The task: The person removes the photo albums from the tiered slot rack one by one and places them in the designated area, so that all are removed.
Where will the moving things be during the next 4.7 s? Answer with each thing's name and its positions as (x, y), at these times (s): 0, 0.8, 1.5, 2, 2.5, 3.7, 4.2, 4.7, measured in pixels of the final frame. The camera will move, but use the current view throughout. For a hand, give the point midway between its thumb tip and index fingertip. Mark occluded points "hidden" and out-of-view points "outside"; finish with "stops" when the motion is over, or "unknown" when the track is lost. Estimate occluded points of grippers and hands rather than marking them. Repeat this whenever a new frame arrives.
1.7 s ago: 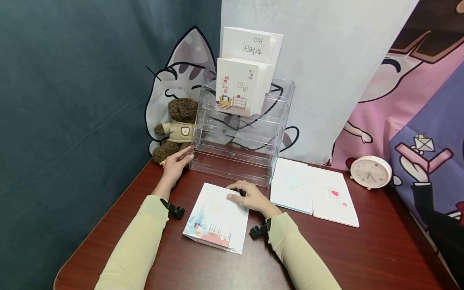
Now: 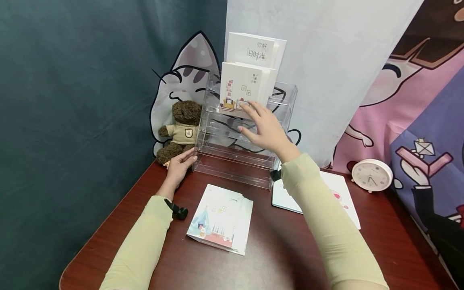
photo album with yellow armchair illustration: (243, 89) (243, 89) (238, 90) (237, 92) (235, 95) (234, 92) (235, 92) (240, 96)
right hand: (238, 114) (248, 70) (249, 75) (247, 78) (237, 84) (236, 87) (248, 88) (253, 95)

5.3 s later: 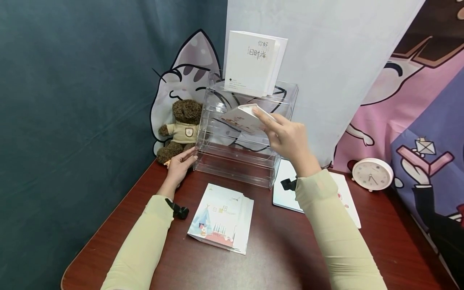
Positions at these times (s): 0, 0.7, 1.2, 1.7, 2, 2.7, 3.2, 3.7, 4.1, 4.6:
photo album with yellow armchair illustration: (244, 119) (247, 151) (256, 166) (263, 181) (270, 188) (270, 218) (268, 226) (265, 228) stops
right hand: (260, 118) (264, 148) (274, 164) (282, 174) (289, 177) (280, 192) (273, 201) (270, 203) stops

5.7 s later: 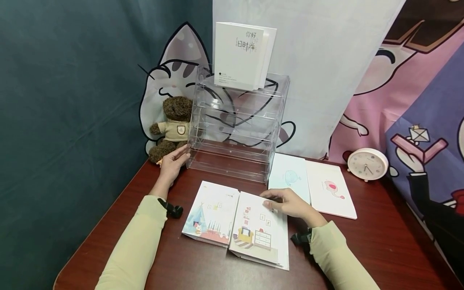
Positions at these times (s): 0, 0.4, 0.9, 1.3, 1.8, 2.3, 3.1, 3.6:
right hand: (262, 201) (262, 197) (259, 186) (261, 177) (263, 158) (260, 129) (253, 64) (254, 40)

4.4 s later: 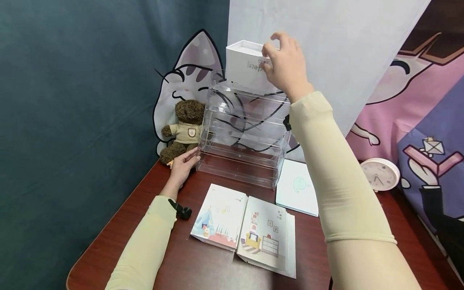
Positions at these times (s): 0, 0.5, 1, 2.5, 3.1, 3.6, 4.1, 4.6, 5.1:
white photo album with black Chinese lettering: (251, 68) (246, 77) (244, 78) (251, 100) (264, 137) (293, 163) (319, 211) (322, 243) (320, 249)
right hand: (263, 58) (244, 73) (244, 75) (267, 112) (283, 150) (318, 168) (340, 198) (327, 217) (321, 224)

